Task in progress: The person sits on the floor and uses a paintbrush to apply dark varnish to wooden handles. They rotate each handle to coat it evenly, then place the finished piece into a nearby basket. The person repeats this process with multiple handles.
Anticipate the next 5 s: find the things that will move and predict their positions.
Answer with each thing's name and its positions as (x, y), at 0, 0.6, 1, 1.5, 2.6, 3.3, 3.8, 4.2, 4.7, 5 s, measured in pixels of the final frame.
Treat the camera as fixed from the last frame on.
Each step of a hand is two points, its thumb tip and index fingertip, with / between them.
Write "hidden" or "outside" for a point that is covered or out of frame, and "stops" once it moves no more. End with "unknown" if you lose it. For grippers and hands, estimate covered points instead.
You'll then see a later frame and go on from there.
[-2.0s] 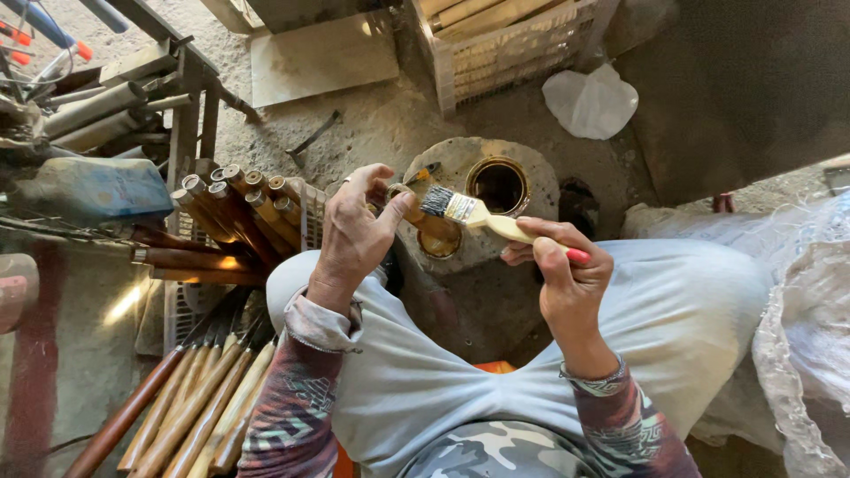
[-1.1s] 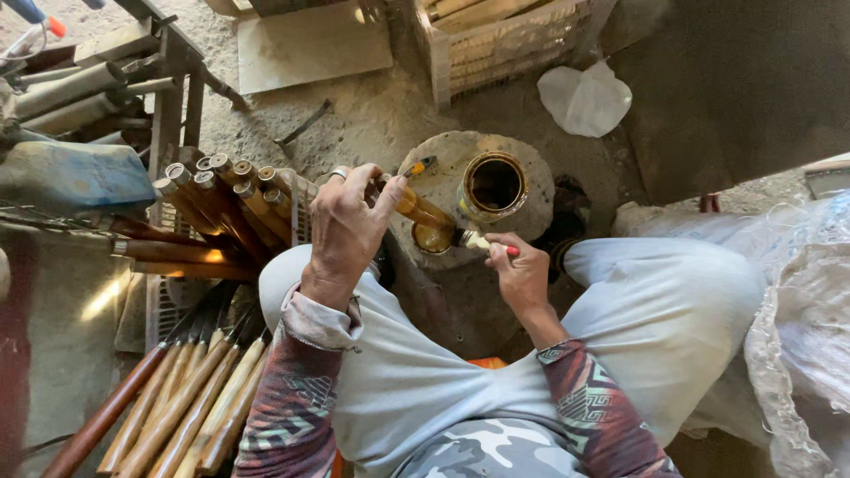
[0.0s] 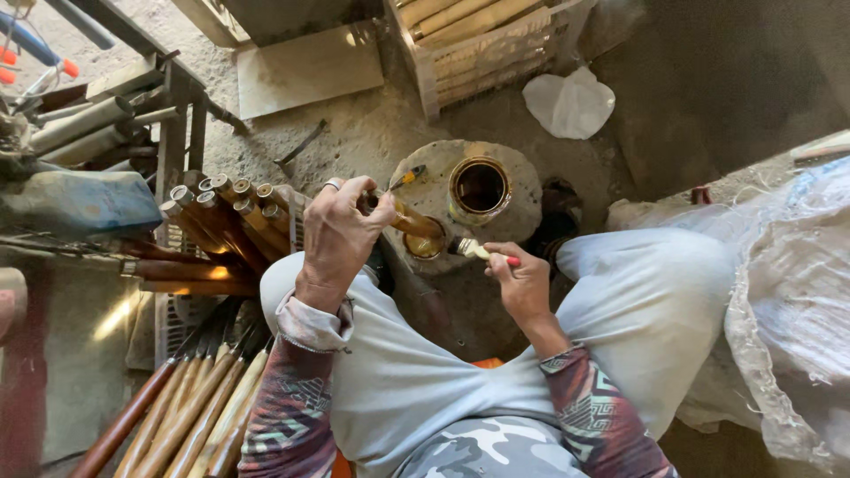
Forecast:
paintbrush with red tip: (481, 252) (455, 241) (452, 234) (487, 233) (456, 242) (472, 246) (456, 243) (454, 242) (454, 235) (466, 247)
left hand: (389, 198)/(372, 191) (395, 192)/(370, 183) (393, 193)/(381, 196) (397, 193)/(382, 187) (395, 184)/(367, 198) (388, 173)/(364, 174) (395, 174)/(381, 184) (393, 188)/(380, 188) (383, 184)/(366, 187) (380, 173)/(360, 177)
right hand: (494, 254)/(485, 247) (465, 242)/(457, 236) (465, 238)/(455, 229) (528, 245)/(512, 231) (472, 246)/(460, 237) (488, 245)/(477, 239) (469, 244)/(461, 238) (469, 244)/(458, 237) (501, 248)/(480, 236) (483, 246)/(471, 240)

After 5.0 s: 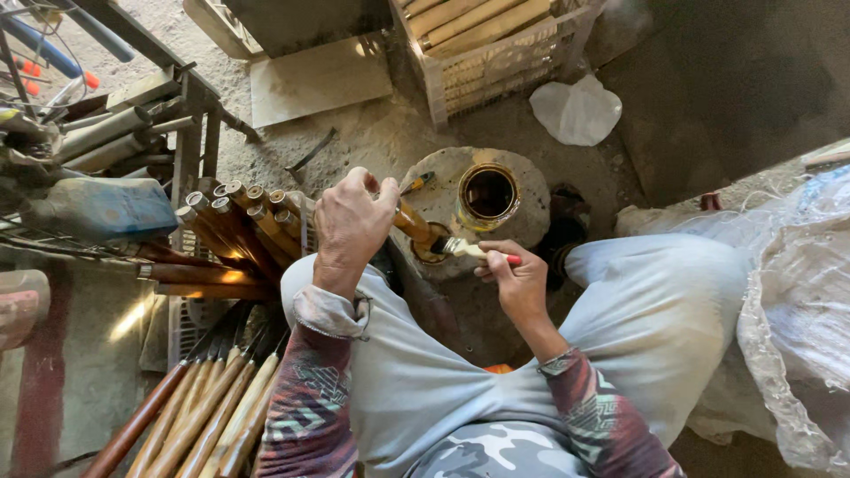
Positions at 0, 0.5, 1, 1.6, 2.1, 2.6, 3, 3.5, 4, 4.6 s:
paintbrush with red tip: (474, 251) (460, 246) (459, 242) (466, 232) (473, 247) (461, 238) (461, 227) (484, 246) (465, 248) (470, 241)
varnished wooden handle: (406, 219) (406, 217) (409, 218) (406, 218) (408, 215) (407, 212) (394, 205) (409, 224) (422, 236) (404, 235)
left hand: (390, 177)/(370, 181) (388, 172)/(380, 172) (397, 173)/(383, 184) (400, 197)/(385, 175) (383, 184)/(366, 180) (393, 185)/(373, 184) (393, 184)/(372, 184) (390, 217)/(381, 185) (389, 250)/(397, 222) (382, 249)/(398, 214)
right hand: (491, 250)/(480, 243) (474, 246)/(465, 241) (480, 246)/(467, 239) (509, 247)/(490, 235) (485, 246)/(476, 242) (477, 241)/(466, 234) (505, 239)/(485, 229) (500, 254)/(494, 243) (470, 253)/(466, 240) (518, 244)/(496, 233)

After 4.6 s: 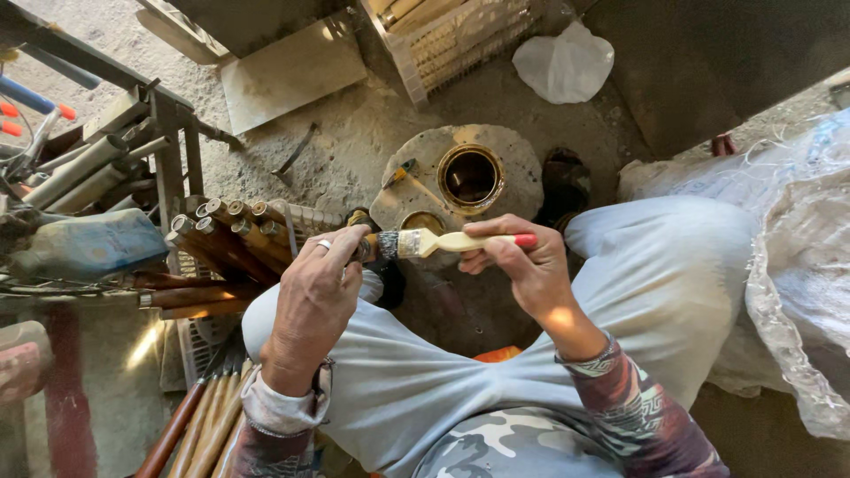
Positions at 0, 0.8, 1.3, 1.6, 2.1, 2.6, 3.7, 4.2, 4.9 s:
paintbrush with red tip: (445, 243) (450, 235) (434, 237) (422, 245) (459, 237) (442, 240) (452, 235) (442, 238) (483, 220)
varnished wooden handle: (373, 247) (395, 233) (386, 236) (374, 245) (390, 247) (382, 249) (395, 235) stops
left hand: (354, 264)/(363, 227) (360, 249)/(380, 223) (362, 255)/(372, 231) (361, 253)/(365, 232) (356, 265)/(355, 240) (351, 271)/(351, 235) (364, 232)/(381, 202) (375, 238)/(382, 204) (373, 239)/(363, 204)
right hand: (496, 240)/(472, 230) (457, 238)/(451, 227) (446, 242)/(438, 230) (444, 250)/(430, 239) (473, 238)/(463, 231) (452, 241)/(442, 232) (462, 235)/(454, 228) (452, 238)/(444, 231) (524, 220)/(504, 211)

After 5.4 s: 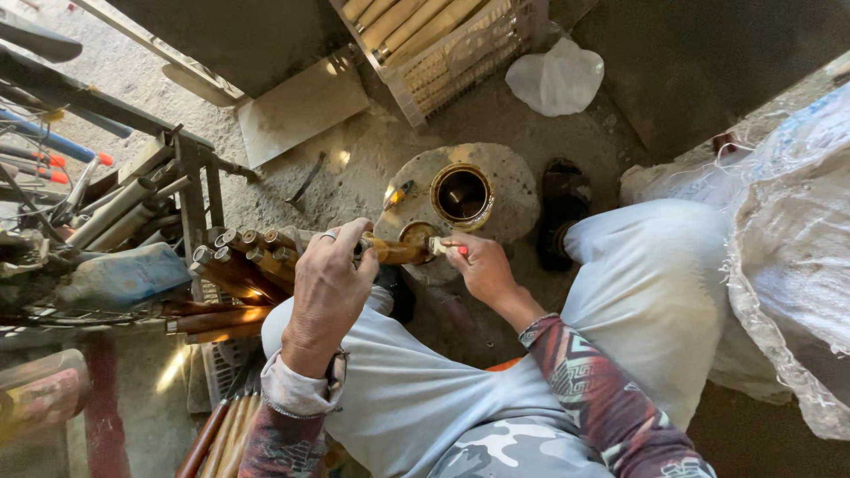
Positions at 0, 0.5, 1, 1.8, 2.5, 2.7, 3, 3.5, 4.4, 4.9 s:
paintbrush with red tip: (444, 247) (444, 246) (453, 241) (431, 248) (462, 243) (462, 245) (455, 244) (427, 249) (456, 248) (437, 242)
varnished wooden handle: (397, 251) (391, 240) (384, 238) (374, 246) (386, 246) (388, 244) (385, 245) (370, 250) stops
left hand: (371, 247)/(364, 219) (369, 245)/(372, 217) (353, 257)/(354, 224) (344, 262)/(354, 229) (339, 261)/(357, 224) (334, 254)/(353, 227) (335, 260)/(353, 233) (337, 264)/(353, 239) (357, 270)/(349, 235) (369, 256)/(356, 229)
right hand: (449, 252)/(444, 240) (448, 252)/(445, 238) (462, 237)/(455, 231) (443, 250)/(435, 240) (480, 248)/(468, 238) (470, 250)/(464, 240) (463, 248)/(458, 239) (441, 250)/(430, 244) (466, 249)/(459, 242) (452, 241)/(441, 236)

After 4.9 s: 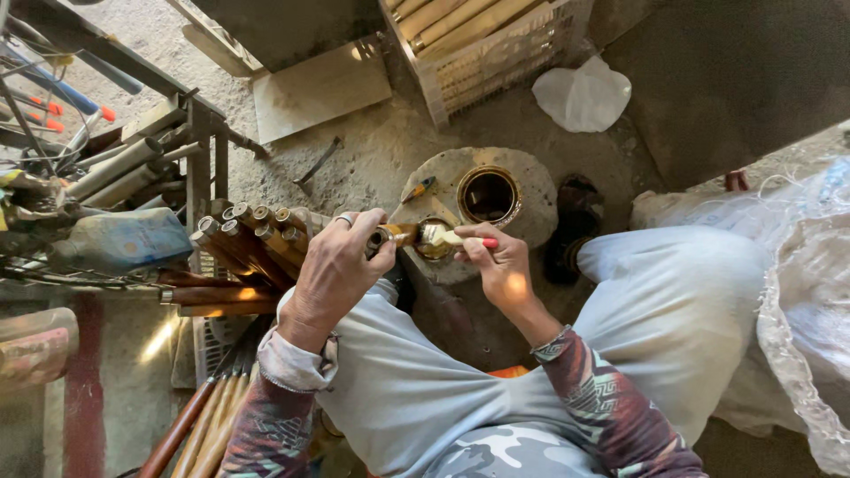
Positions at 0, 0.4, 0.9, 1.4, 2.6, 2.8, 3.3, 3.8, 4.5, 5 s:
paintbrush with red tip: (453, 238) (496, 253) (478, 257) (457, 247) (489, 247) (484, 245) (485, 241) (476, 259) stops
varnished wooden handle: (397, 235) (410, 233) (411, 238) (404, 238) (406, 248) (402, 246) (396, 231) (376, 228) (233, 269) (164, 377)
left hand: (390, 243)/(381, 214) (391, 214)/(375, 204) (394, 212)/(375, 203) (389, 213)/(373, 209) (389, 230)/(366, 211) (389, 227)/(369, 208) (375, 223)/(358, 206) (352, 222)/(333, 207) (213, 255)/(184, 245) (139, 362)/(120, 363)
right hand: (469, 238)/(458, 232) (500, 252)/(489, 243) (480, 255)/(474, 248) (470, 245)/(459, 241) (522, 240)/(512, 236) (518, 238)/(509, 234) (516, 234)/(500, 239) (508, 243)/(496, 252) (473, 273)/(466, 290) (400, 306)/(386, 285)

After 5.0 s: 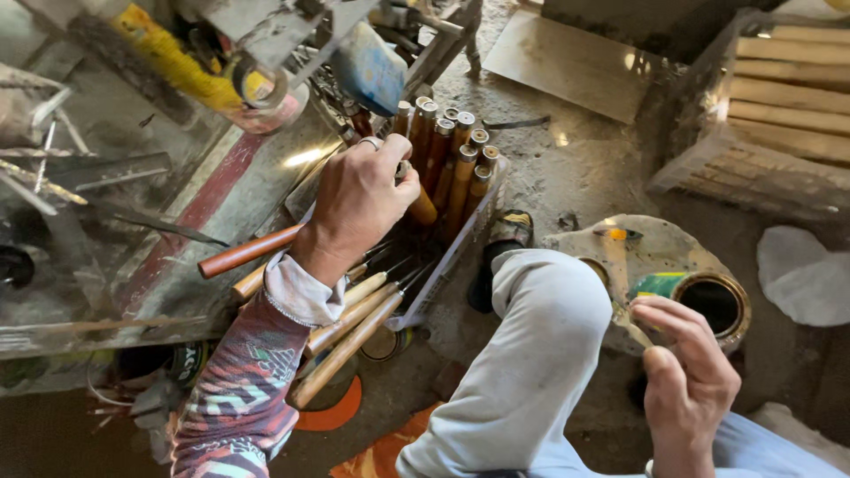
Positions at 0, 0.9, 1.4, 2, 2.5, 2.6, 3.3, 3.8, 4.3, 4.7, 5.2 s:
varnished wooden handle: (416, 197) (414, 217) (441, 227) (453, 231) (461, 222) (465, 217) (493, 177) hidden hidden hidden hidden
bare wooden handle: (792, 141) (792, 141) (792, 141) (792, 141) (792, 141) (792, 141) (792, 141) (792, 141) (792, 141) (756, 195) (791, 201)
left hand: (412, 167)/(405, 155) (418, 198)/(411, 194) (444, 213)/(441, 206) (456, 219)/(450, 208) (475, 206)/(462, 196) (477, 205)/(466, 192) (534, 173)/(532, 162) outside outside (746, 224)/(788, 205) (745, 242)/(768, 222)
right hand: (654, 346)/(649, 314) (542, 319)/(537, 287) (545, 323)/(543, 295) (551, 333)/(545, 298) (551, 341)/(547, 306) (546, 345)/(546, 311) (583, 320)/(570, 287) outside outside outside outside

